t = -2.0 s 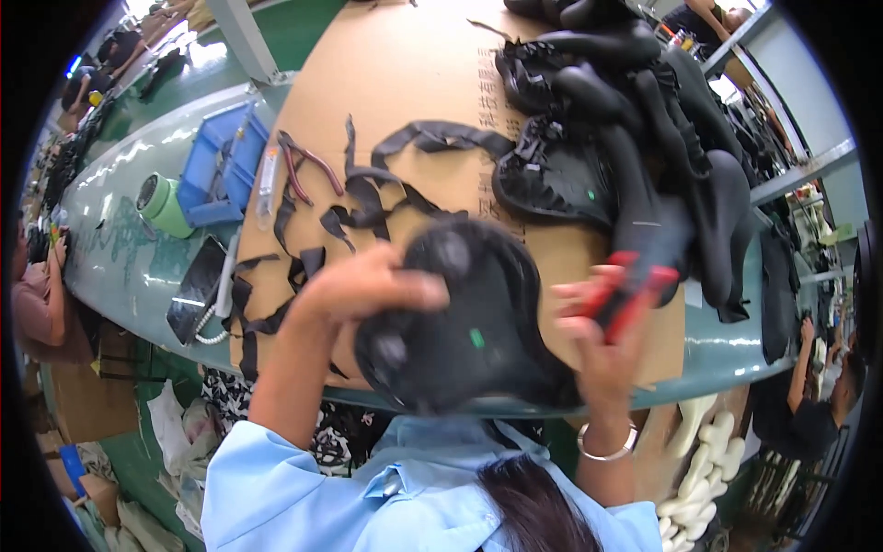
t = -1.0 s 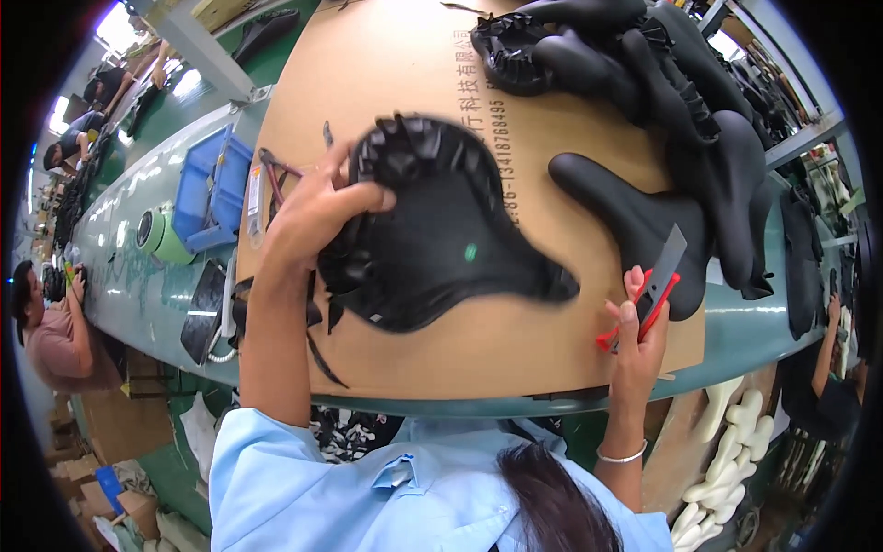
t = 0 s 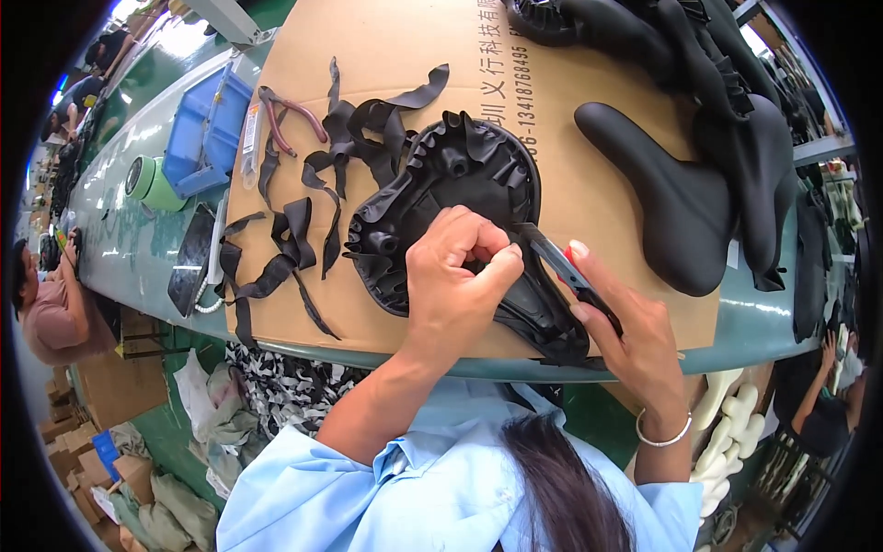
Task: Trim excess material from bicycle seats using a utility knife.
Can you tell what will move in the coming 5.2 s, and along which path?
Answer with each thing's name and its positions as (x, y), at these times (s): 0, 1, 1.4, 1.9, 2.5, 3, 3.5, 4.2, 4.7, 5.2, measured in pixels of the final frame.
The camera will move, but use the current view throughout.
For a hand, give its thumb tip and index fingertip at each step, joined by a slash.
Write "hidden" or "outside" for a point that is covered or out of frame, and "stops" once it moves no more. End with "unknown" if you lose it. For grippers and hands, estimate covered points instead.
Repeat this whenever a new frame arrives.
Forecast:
red utility knife: (573, 280) (612, 360) (581, 336) (620, 328) (494, 424) (539, 174) (585, 309) (573, 282) (554, 277) (553, 293)
black bicycle seat: (462, 232) (473, 232) (466, 230) (475, 220) (484, 240) (450, 255) (446, 253) (426, 228) (434, 198) (432, 216)
long black trimmed strip: hidden hidden hidden hidden hidden hidden hidden hidden (511, 130) (495, 222)
left hand: (509, 253)/(496, 258) (501, 305)/(495, 290) (499, 283)/(491, 272) (546, 259)/(530, 248) (553, 162)/(544, 166) (400, 246)/(376, 239) (522, 282)/(509, 292) (482, 235)/(476, 230) (503, 67)/(499, 87) (489, 189)/(486, 172)
right hand: (575, 305)/(576, 241) (607, 382)/(630, 339) (602, 359)/(563, 324) (624, 344)/(642, 284) (548, 433)/(533, 347) (523, 220)/(532, 189) (596, 339)/(591, 281) (586, 315)/(580, 258) (545, 302)/(566, 238) (556, 316)/(560, 255)

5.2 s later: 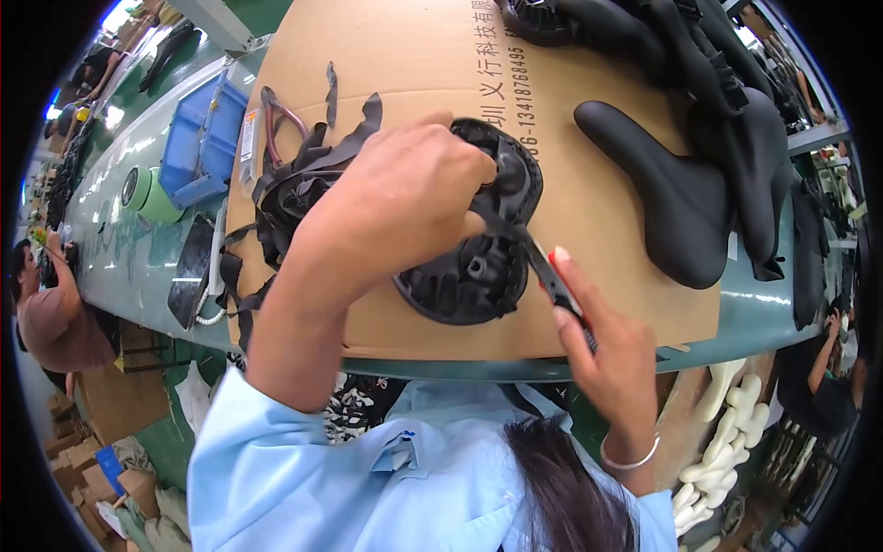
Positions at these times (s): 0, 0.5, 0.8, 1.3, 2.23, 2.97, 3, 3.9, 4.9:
red utility knife: (559, 293) (547, 340) (610, 264) (585, 353) (743, 274) (705, 339) (707, 342) (635, 292) (623, 284)
black bicycle seat: (435, 221) (416, 206) (463, 279) (446, 346) (324, 3) hidden hidden hidden hidden
black bicycle seat: (668, 192) (668, 192) (668, 192) (668, 192) (668, 192) (676, 228) (671, 229) (519, 223) (521, 225)
long black trimmed strip: (497, 224) (481, 148) (469, 203) (422, 169) (418, 138) stops
left hand: (491, 190)/(487, 174) (446, 90)/(440, 98) (394, 152)/(414, 154) (276, 21)/(291, 61) (276, 20)/(296, 23) (583, 242)/(599, 186) (574, 255)/(586, 196) (572, 243)/(556, 239) (573, 242)/(563, 238)
right hand: (563, 316)/(565, 254) (546, 357)/(559, 295) (612, 286)/(603, 229) (595, 386)/(593, 317) (730, 276)/(749, 241) (694, 333)/(710, 314) (691, 335)/(709, 315) (628, 310)/(646, 271) (624, 305)/(622, 252)

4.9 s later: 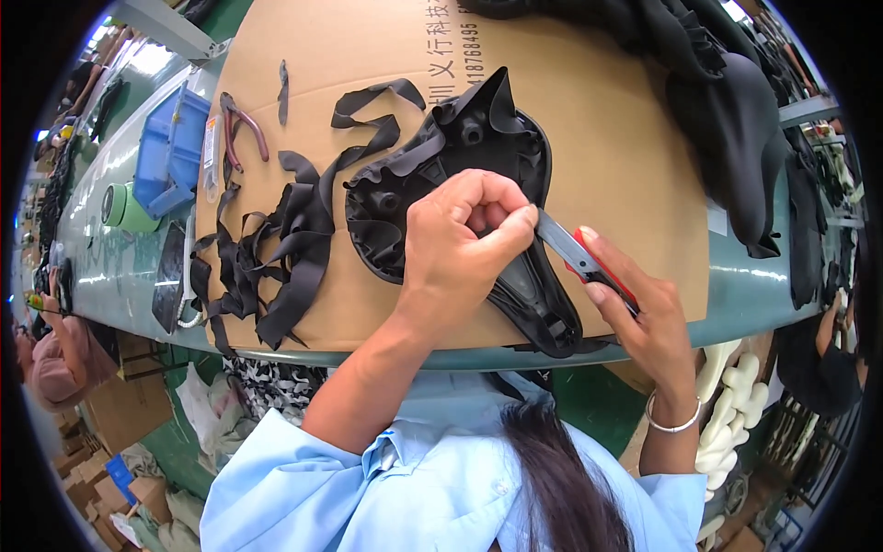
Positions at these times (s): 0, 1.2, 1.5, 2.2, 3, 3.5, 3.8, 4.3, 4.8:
red utility knife: (590, 266) (555, 327) (600, 359) (542, 364) (533, 159) (558, 266) (548, 304) (587, 221) (568, 227)
black bicycle seat: (462, 207) (483, 210) (484, 212) (469, 238) (442, 234) (417, 228) (417, 227) (406, 217) (406, 215)
long black trimmed strip: hidden hidden hidden hidden hidden hidden hidden (543, 159) (516, 159)
left hand: (529, 222)/(518, 219) (494, 259)/(487, 250) (492, 255)/(482, 247) (542, 252)/(533, 248) (399, 241)/(395, 238) (480, 251)/(470, 253) (455, 241)/(456, 256) (529, 169)/(512, 164) (510, 153)/(476, 132)
right hand: (593, 288)/(588, 231) (564, 364)/(558, 320) (613, 378)/(582, 336) (549, 371)/(555, 311) (519, 186)/(531, 161) (576, 297)/(556, 232) (576, 348)/(559, 282) (585, 237)/(572, 178) (564, 254)/(568, 192)

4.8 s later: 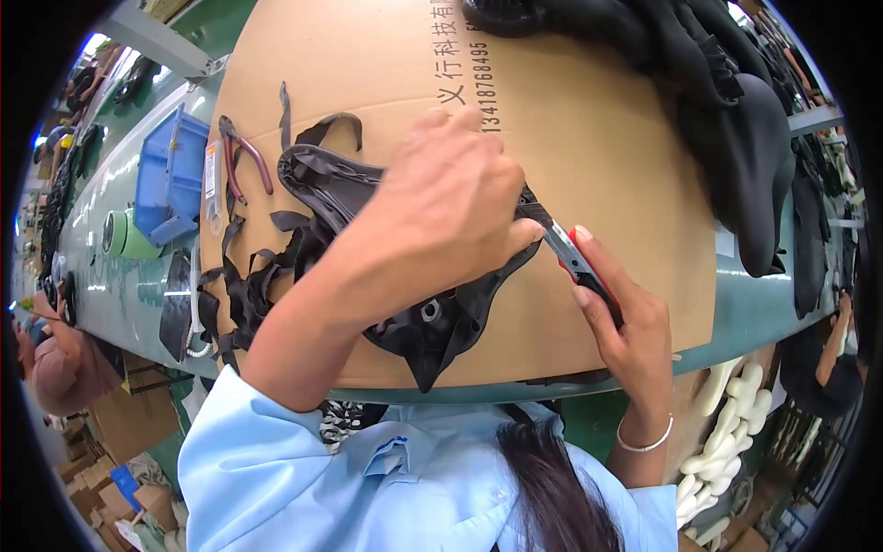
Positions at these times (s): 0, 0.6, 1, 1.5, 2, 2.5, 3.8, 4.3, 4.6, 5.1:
red utility knife: (579, 269) (557, 329) (549, 355) (623, 315) (559, 368) (554, 404) (631, 311) (627, 322) (622, 308) (584, 338)
black bicycle seat: (414, 248) (435, 261) (427, 246) (473, 323) (433, 360) (450, 360) hidden hidden hidden hidden
black bicycle seat: (501, 14) (501, 14) (501, 14) (501, 14) (501, 14) (501, 14) outside (486, 266) (464, 258) (464, 264)
long black trimmed strip: (530, 207) (489, 240) (498, 239) (455, 285) (358, 222) (145, 295) (322, 251) stops
left hand: (523, 196)/(487, 172) (474, 207)/(471, 197) (492, 197)/(472, 200) (413, 258)/(390, 273) (316, 84)/(328, 160) (167, 261)/(170, 261) outside (492, 214)/(459, 220) (524, 250)/(503, 250) (524, 285)/(502, 293)
right hand: (575, 295)/(581, 234) (570, 352)/(564, 293) (544, 379)/(557, 322) (612, 330)/(599, 278) (569, 399)/(566, 337) (558, 432)/(596, 382) (604, 319)/(628, 289) (602, 334)/(620, 311) (606, 328)/(643, 276) (599, 363)/(592, 311)

